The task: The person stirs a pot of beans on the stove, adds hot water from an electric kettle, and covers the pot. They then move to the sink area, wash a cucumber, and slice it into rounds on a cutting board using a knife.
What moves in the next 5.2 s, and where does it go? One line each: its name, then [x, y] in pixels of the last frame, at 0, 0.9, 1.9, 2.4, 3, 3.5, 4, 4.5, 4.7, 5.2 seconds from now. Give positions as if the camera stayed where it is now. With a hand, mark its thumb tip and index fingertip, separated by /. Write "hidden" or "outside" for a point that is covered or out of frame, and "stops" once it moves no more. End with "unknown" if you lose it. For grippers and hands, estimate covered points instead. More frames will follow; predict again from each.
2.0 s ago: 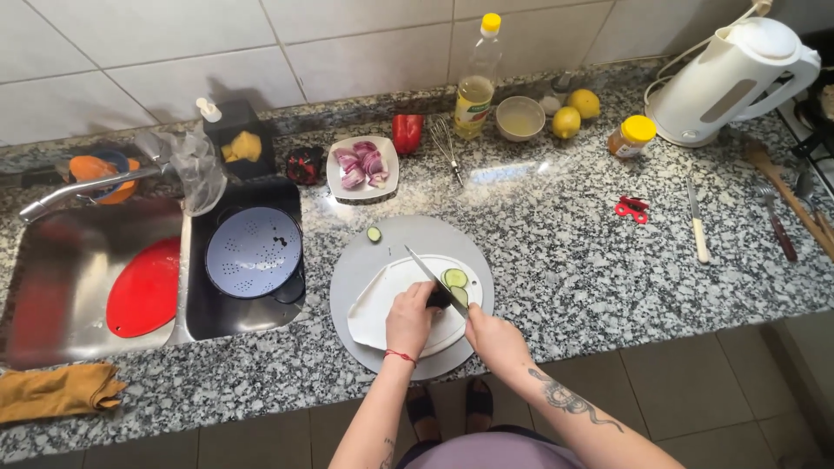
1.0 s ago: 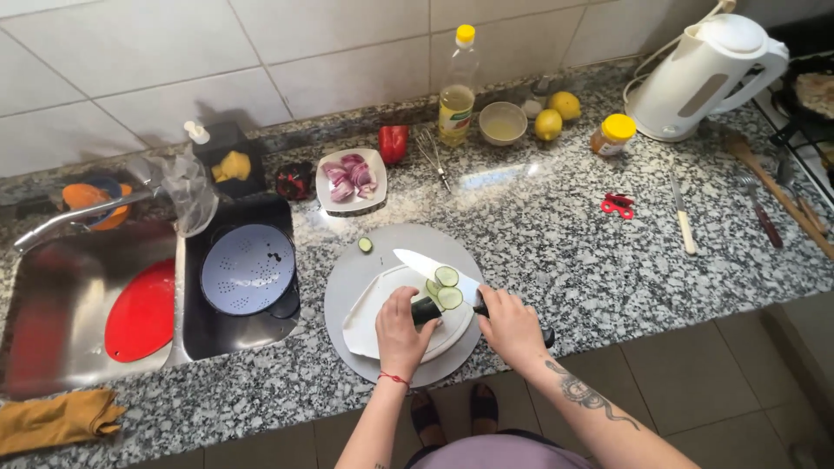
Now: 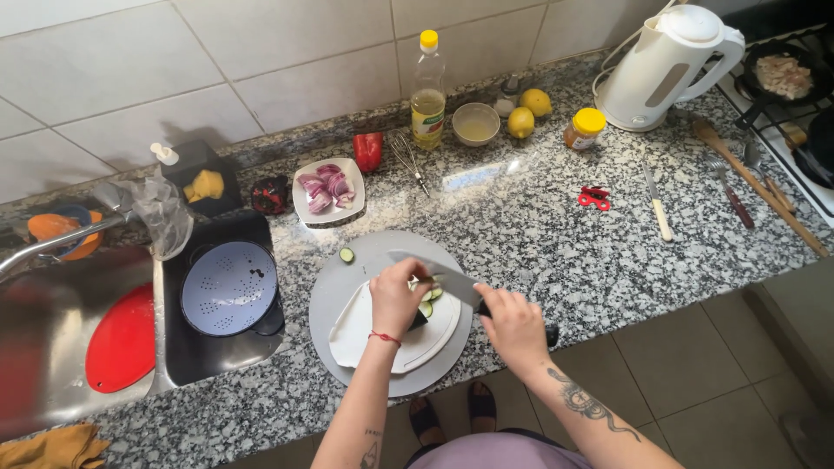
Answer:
large kitchen knife with black handle: [461, 287] [440, 329] [414, 310] [422, 314] [411, 310] [423, 317] [417, 314] [419, 312] [427, 318] [413, 311]
left hand: [435, 284]/[424, 274] [412, 331]/[410, 308] stops
right hand: [486, 319]/[480, 288] [462, 355]/[474, 354] [438, 339]/[443, 339] [448, 343]/[454, 347] [435, 340]/[441, 338] [446, 345]/[453, 345] [437, 340]/[443, 341] [444, 341]/[451, 342] [449, 348]/[460, 351] [434, 335]/[439, 338]

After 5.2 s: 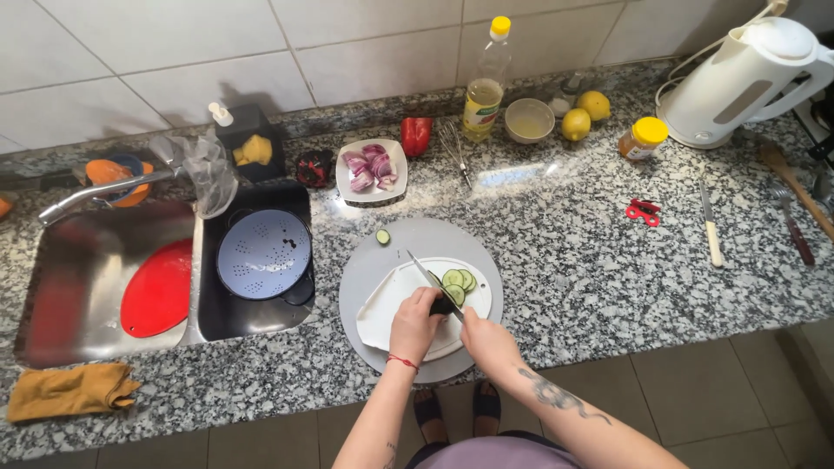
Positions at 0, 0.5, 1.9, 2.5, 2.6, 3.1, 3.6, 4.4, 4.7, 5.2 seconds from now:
large kitchen knife with black handle: [446, 297] [447, 296] [448, 298] [443, 290] [446, 290] [435, 286] [437, 290] [436, 288] [444, 300] [458, 314]
right hand: [465, 323]/[469, 327] [467, 324]/[473, 328] [465, 331]/[473, 329] [459, 320]/[466, 322] [466, 322]/[471, 325] [455, 317]/[460, 319] [456, 321]/[462, 320] [457, 320]/[462, 320] [466, 330]/[470, 330] [481, 348]/[486, 345]

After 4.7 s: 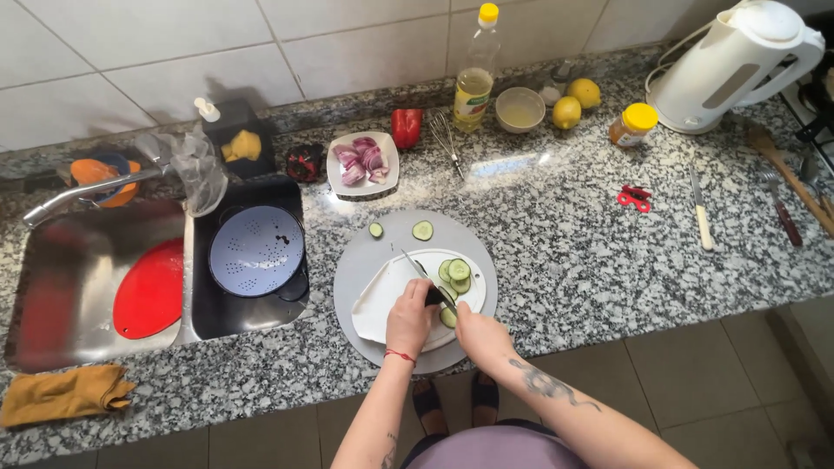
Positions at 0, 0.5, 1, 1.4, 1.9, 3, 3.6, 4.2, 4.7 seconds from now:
large kitchen knife with black handle: [439, 292] [453, 305] [470, 317] [482, 301] [491, 294] [551, 289] [532, 299] [464, 315] [439, 292]
dark green cucumber: [431, 296] [429, 294] [410, 287] [398, 295] hidden [395, 293] [396, 290] [432, 301] [432, 300]
left hand: [435, 309]/[431, 285] [434, 303]/[429, 283] [421, 294]/[410, 278] [425, 303]/[418, 279] [442, 278]/[443, 276] [456, 308]/[444, 299] [410, 297]/[413, 271] [437, 312]/[433, 291] [438, 313]/[433, 293]
right hand: [462, 320]/[466, 321] [477, 338]/[482, 335] [504, 352]/[504, 347] [508, 330]/[515, 329] [521, 325]/[518, 299] [566, 324]/[571, 312] [546, 326]/[545, 313] [488, 344]/[495, 340] [466, 325]/[471, 325]

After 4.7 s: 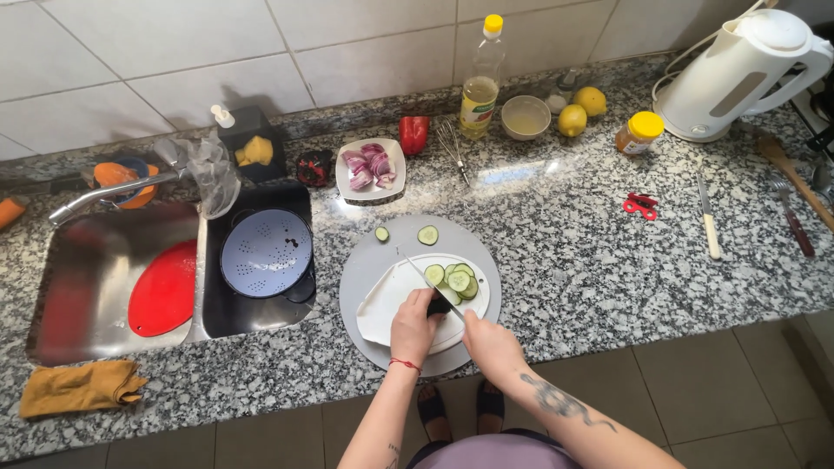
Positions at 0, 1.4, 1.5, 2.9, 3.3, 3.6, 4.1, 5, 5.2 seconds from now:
large kitchen knife with black handle: [443, 296] [431, 287] [445, 305] [444, 302] [454, 309] [439, 293] [437, 296] [435, 286] [450, 311]
right hand: [470, 329]/[474, 329] [456, 319]/[459, 320] [468, 336]/[474, 332] [464, 332]/[468, 327] [475, 341]/[483, 340] [463, 323]/[467, 325] [461, 326]/[463, 324] [457, 322]/[461, 318] [470, 336]/[473, 330]

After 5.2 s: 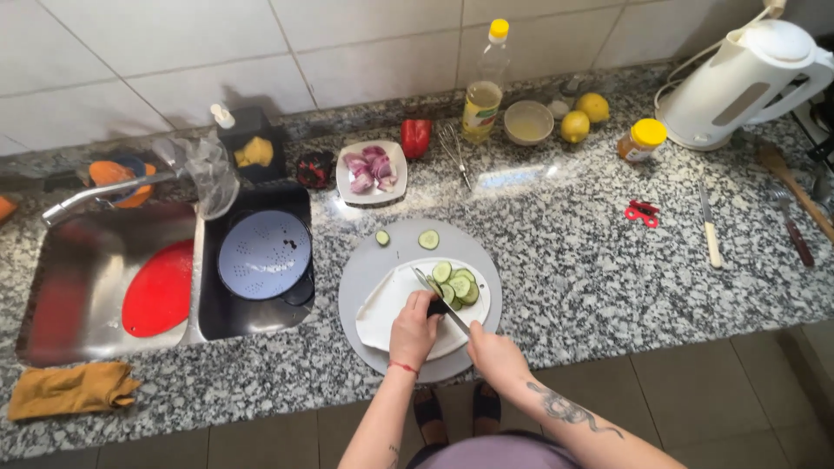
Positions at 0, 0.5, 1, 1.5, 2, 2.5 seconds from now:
large kitchen knife with black handle: [451, 313] [452, 304] [434, 293] [451, 306] [455, 315] [433, 294]
right hand: [470, 338]/[474, 333] [475, 337]/[480, 337] [459, 326]/[462, 325] [471, 335]/[478, 333] [477, 345]/[483, 344] [457, 327]/[460, 323]

